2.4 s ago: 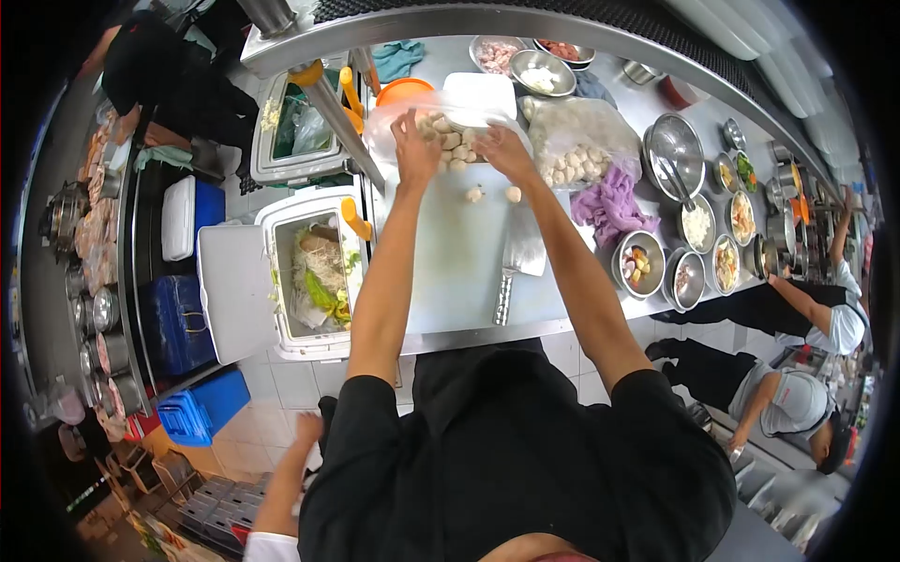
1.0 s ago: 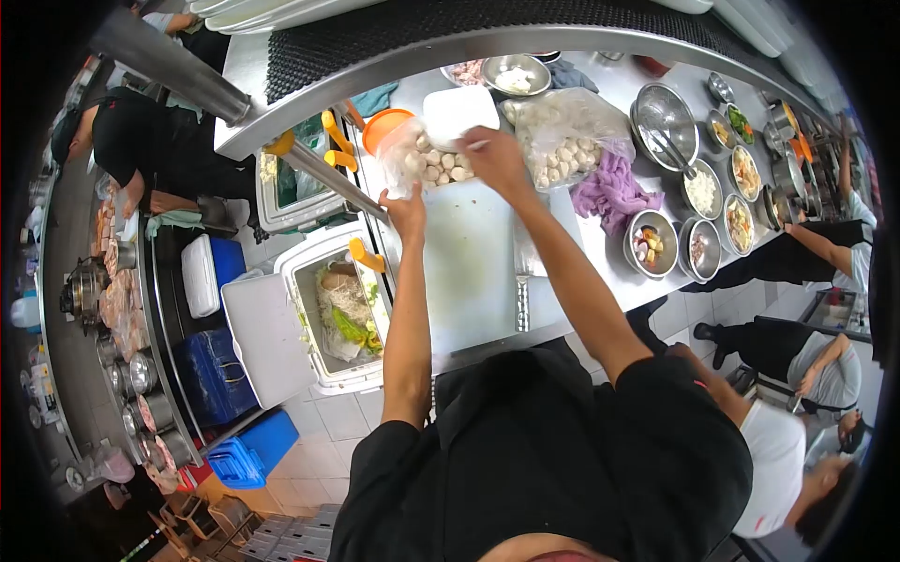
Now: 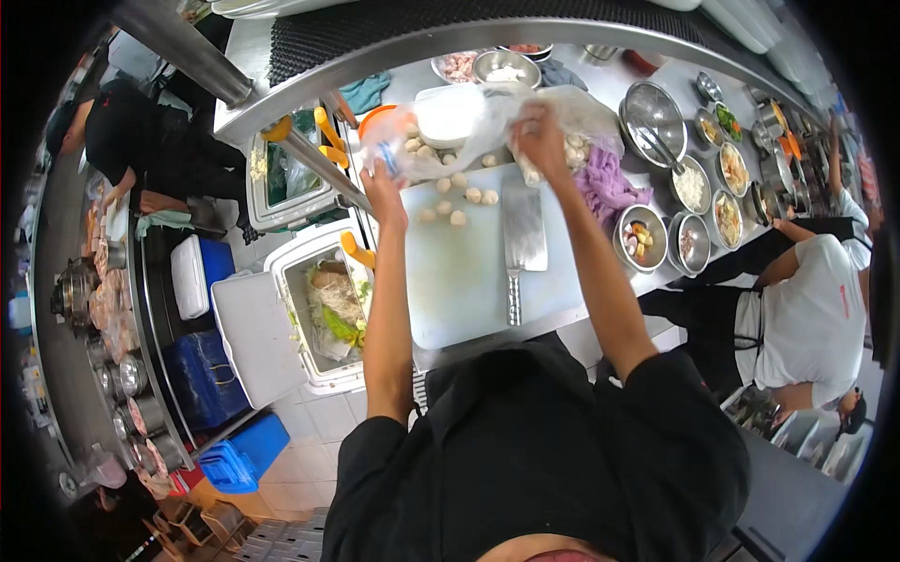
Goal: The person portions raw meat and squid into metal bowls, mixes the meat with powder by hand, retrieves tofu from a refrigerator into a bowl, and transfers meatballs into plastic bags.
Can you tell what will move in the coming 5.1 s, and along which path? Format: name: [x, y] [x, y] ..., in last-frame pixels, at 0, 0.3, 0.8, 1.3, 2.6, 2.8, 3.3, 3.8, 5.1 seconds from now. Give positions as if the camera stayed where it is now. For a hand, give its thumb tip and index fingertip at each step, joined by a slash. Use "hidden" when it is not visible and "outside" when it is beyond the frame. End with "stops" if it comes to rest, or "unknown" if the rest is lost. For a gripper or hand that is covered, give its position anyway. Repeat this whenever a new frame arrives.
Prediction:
clear meatball bag with blue print: [443, 140] [436, 144] [436, 144] [440, 149] [433, 153] [426, 164] [449, 214] [442, 206] [442, 206]
left hand: [379, 158]/[374, 156] [446, 225]/[422, 196] [457, 193]/[457, 165] [412, 166]/[412, 146] [389, 143]/[397, 150] [335, 173]/[346, 167] [376, 245]/[359, 243] [544, 151]/[518, 144] [496, 139]/[457, 134]
right hand: [512, 123]/[526, 105] [466, 219]/[469, 167] [458, 186]/[461, 161] [500, 173]/[501, 169] [456, 107]/[463, 108] [470, 81]/[473, 80] [587, 177]/[610, 161] [612, 148]/[621, 148] [596, 123]/[591, 120]

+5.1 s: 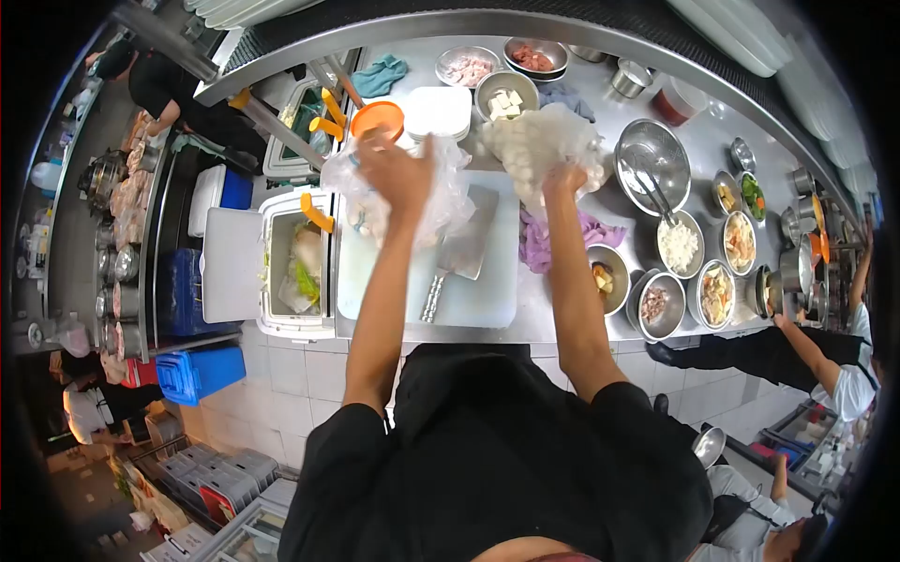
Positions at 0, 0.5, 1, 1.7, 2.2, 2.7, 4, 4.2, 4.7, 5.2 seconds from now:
clear meatball bag with blue print: [394, 197] [392, 196] [389, 201] [376, 205] [367, 217] [360, 211] [355, 220] [361, 214] [293, 416] [241, 472]
cloudy plastic bag of meatballs: [541, 155] [516, 181] [539, 176] [529, 158] [350, 191] [366, 207] hidden hidden hidden hidden
left hand: [429, 134]/[385, 123] [333, 194]/[316, 189] [300, 200]/[305, 190] [291, 197]/[297, 186] [327, 218]/[293, 175] [307, 194]/[312, 189] [281, 199]/[287, 200] [287, 188]/[295, 198] [149, 375]/[163, 411] [175, 445]/[182, 457]
right hand: [572, 147]/[569, 142] [519, 176]/[549, 127] [518, 188]/[522, 179] [646, 94]/[638, 118] [318, 154]/[316, 174] [457, 140]/[444, 138] [330, 285]/[329, 233] [345, 291]/[355, 176] [228, 391]/[212, 360] [197, 463]/[205, 465]

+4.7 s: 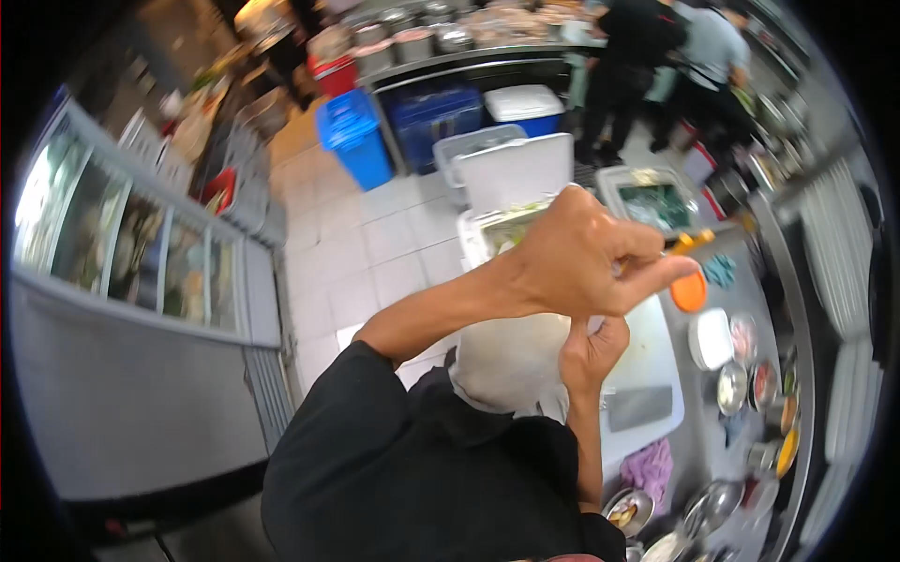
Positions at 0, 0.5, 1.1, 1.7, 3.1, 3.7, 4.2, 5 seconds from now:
clear meatball bag with blue print: [509, 358] [313, 229] [397, 104] [401, 66] [414, 208] [413, 169] [385, 136] [393, 120]
left hand: [670, 267]/[607, 268] [357, 172]/[339, 183] [378, 81]/[374, 86] [406, 79]/[411, 59] [433, 170]/[424, 178] [418, 124]/[402, 143] [384, 109]/[376, 125] [377, 104]/[376, 111]
right hand: [550, 296]/[572, 264] [336, 205]/[341, 219] [362, 100]/[370, 103] [407, 51]/[418, 50] [450, 238]/[454, 252] [443, 238]/[448, 240] [405, 118]/[411, 124] [446, 126]/[452, 134]

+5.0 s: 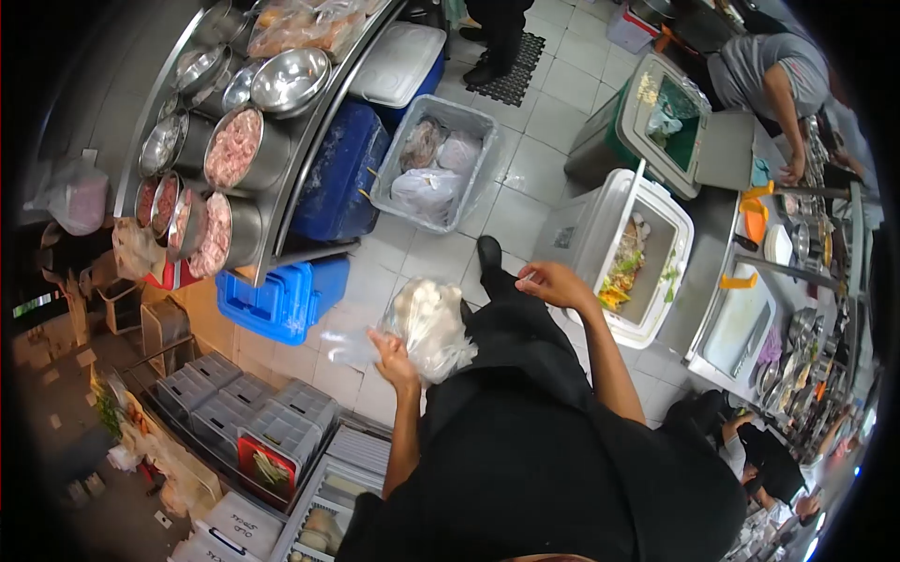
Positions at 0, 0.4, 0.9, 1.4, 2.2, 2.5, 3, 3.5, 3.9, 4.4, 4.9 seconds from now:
clear meatball bag with blue print: [429, 329] [387, 287] [247, 286] [142, 345] [321, 270] [416, 180] [415, 171] [409, 220] [398, 178] [433, 115] [410, 172]
left hand: [374, 328]/[388, 339] [317, 330]/[331, 324] [190, 341]/[213, 346] [127, 389]/[142, 388] [272, 287]/[287, 283] [368, 169]/[383, 175] [375, 167]/[385, 182] [370, 220]/[378, 229] [355, 172]/[364, 185] [390, 104]/[395, 119] [373, 162]/[380, 176]
right hand: [520, 283]/[525, 276] [477, 191]/[483, 183] [339, 289]/[311, 267] [254, 302]/[245, 268] [372, 279]/[375, 273] [476, 240]/[476, 243] [459, 167]/[463, 171] [470, 162]/[473, 166] [444, 145]/[452, 151] [459, 159]/[468, 149] [464, 151]/[469, 152]

